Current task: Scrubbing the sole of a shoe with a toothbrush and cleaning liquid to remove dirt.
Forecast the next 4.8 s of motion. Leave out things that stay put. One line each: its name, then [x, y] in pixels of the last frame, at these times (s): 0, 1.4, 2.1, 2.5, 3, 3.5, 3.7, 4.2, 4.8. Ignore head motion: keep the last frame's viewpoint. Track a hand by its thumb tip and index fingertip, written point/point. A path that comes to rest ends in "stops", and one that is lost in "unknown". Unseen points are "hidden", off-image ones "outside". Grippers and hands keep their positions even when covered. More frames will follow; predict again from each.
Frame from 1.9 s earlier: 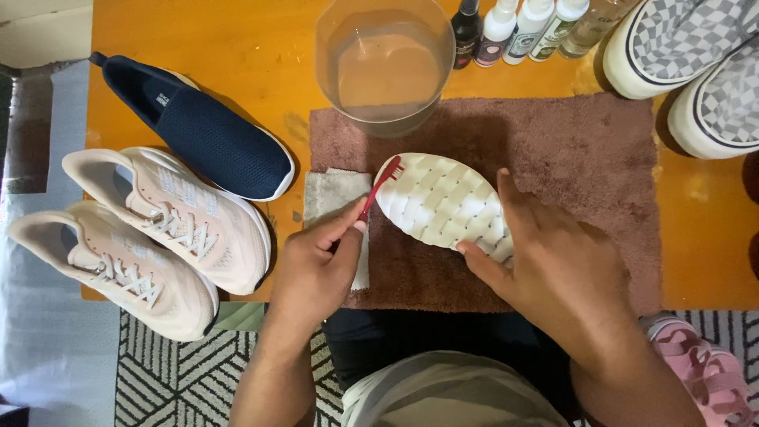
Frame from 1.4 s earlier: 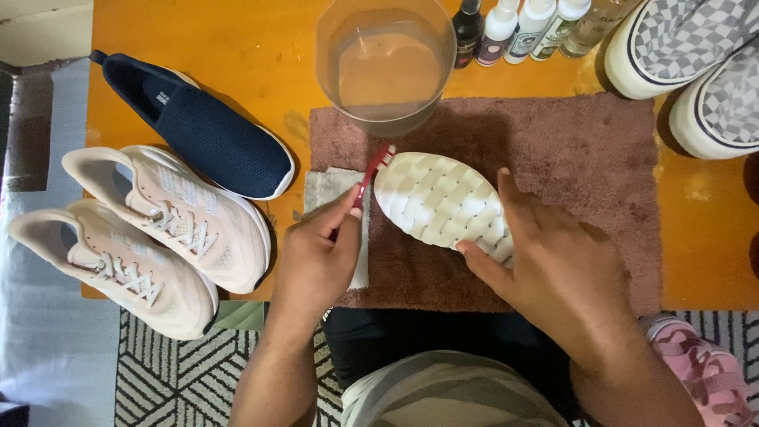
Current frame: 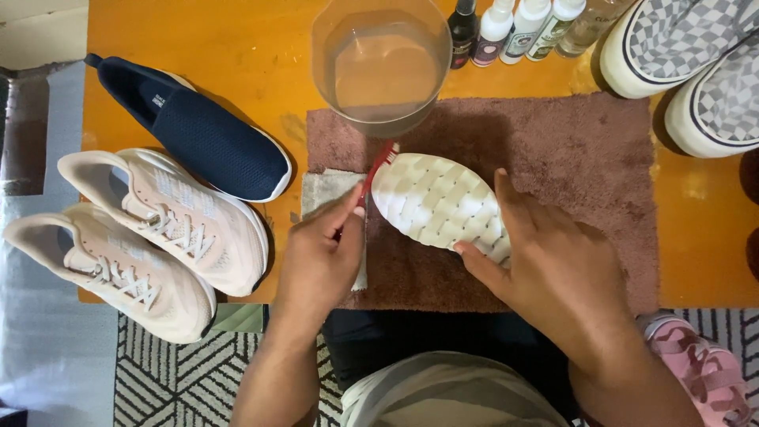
red toothbrush: [366, 185] [372, 181] [370, 182] [370, 189] [377, 197] [362, 193] [370, 194] stops
left hand: [359, 216]/[362, 185] [360, 212]/[372, 181] [357, 218]/[365, 181] [360, 225]/[365, 190] [366, 230]/[372, 199] [350, 226]/[357, 195] [359, 226]/[364, 195] stops

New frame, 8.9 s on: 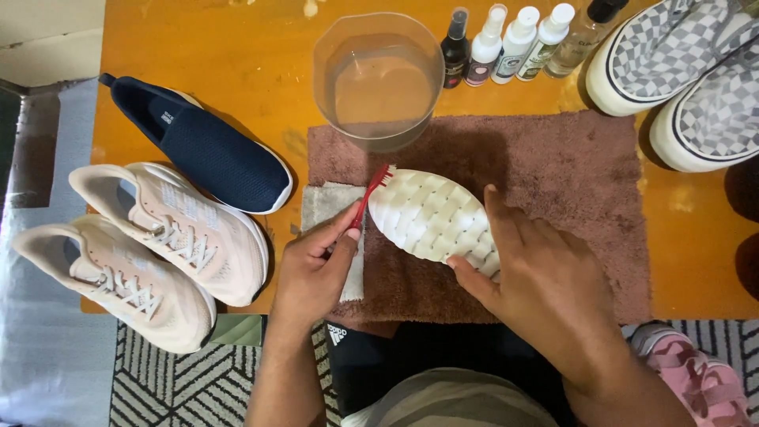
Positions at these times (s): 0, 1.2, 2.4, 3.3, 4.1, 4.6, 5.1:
red toothbrush: [364, 203] [363, 196] [364, 192] [377, 203] [358, 200] [369, 217] [355, 211]
left hand: [356, 232]/[357, 202] [354, 238]/[353, 198] [352, 237]/[354, 197] [369, 246]/[370, 208] [350, 242]/[351, 207] [362, 259]/[363, 222] [347, 258]/[347, 217]

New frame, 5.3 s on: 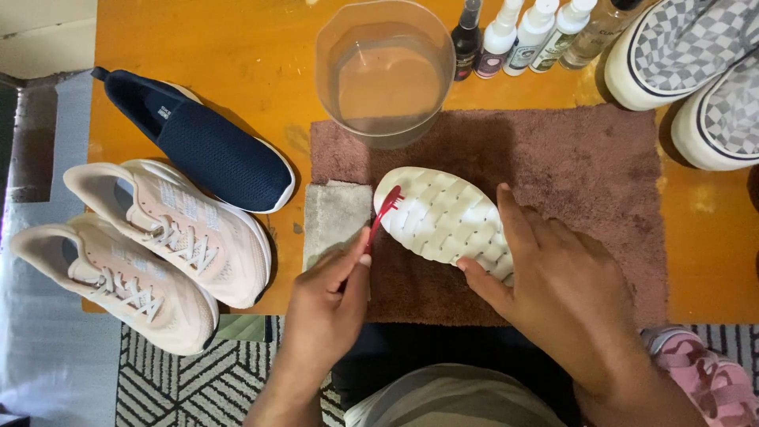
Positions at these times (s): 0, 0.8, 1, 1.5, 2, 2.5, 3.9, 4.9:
red toothbrush: [377, 221] [361, 219] [365, 235] [370, 242] [367, 248] [364, 230] [386, 234] [360, 223]
left hand: [368, 265]/[370, 227] [353, 266]/[352, 230] [358, 276]/[358, 241] [356, 286]/[360, 245] [355, 291]/[356, 257] [356, 277]/[350, 237] [365, 289]/[366, 244] [346, 275]/[347, 232]
right hand: [467, 262]/[506, 187] [464, 261]/[505, 187] [464, 261]/[506, 188] [465, 265]/[505, 190] [479, 281]/[502, 213] [463, 284]/[483, 207] [465, 283]/[467, 223] [464, 284]/[467, 223]

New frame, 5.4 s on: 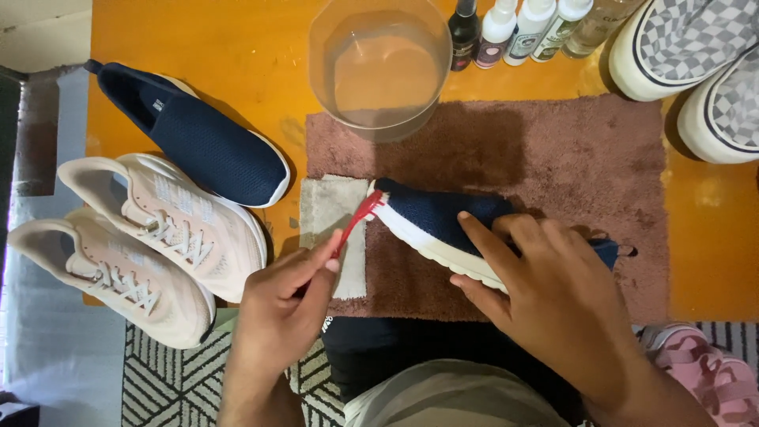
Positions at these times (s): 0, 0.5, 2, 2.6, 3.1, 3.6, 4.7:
red toothbrush: [353, 223] [347, 214] [369, 235] [376, 242] [374, 238] [386, 250] [390, 259]
left hand: [337, 272]/[338, 233] [331, 270]/[328, 226] [348, 287]/[346, 245] [352, 295]/[352, 255] [354, 290]/[354, 250] [356, 295]/[366, 258] [366, 304]/[370, 264]

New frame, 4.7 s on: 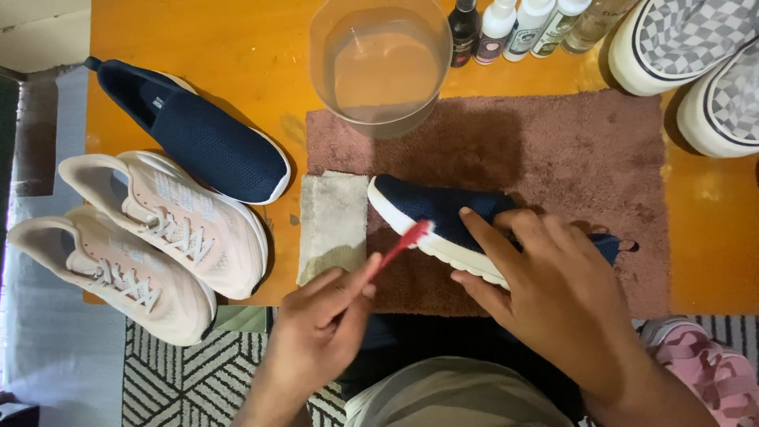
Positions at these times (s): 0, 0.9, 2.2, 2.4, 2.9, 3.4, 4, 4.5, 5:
red toothbrush: [393, 253] [376, 237] [391, 255] [356, 225] [360, 224] [386, 250] [391, 259] [405, 250] [376, 249]
navy slip-on shoe with white sole: [485, 231] [486, 232] [486, 233] [484, 232] [487, 233] [486, 234] [492, 242] [501, 245] [474, 251]
left hand: [368, 298]/[373, 257] [359, 289]/[357, 248] [368, 298]/[375, 258] [343, 275]/[341, 235] [347, 271]/[346, 234] [364, 299]/[366, 258] [376, 297]/[380, 261] [387, 288]/[393, 254] [362, 299]/[361, 269]
right hand: [459, 277]/[465, 213] [461, 278]/[467, 216] [459, 278]/[464, 216] [459, 279]/[463, 217] [460, 278]/[465, 216] [460, 277]/[465, 220] [501, 300]/[515, 228] [538, 313]/[574, 246] [511, 325]/[541, 273]

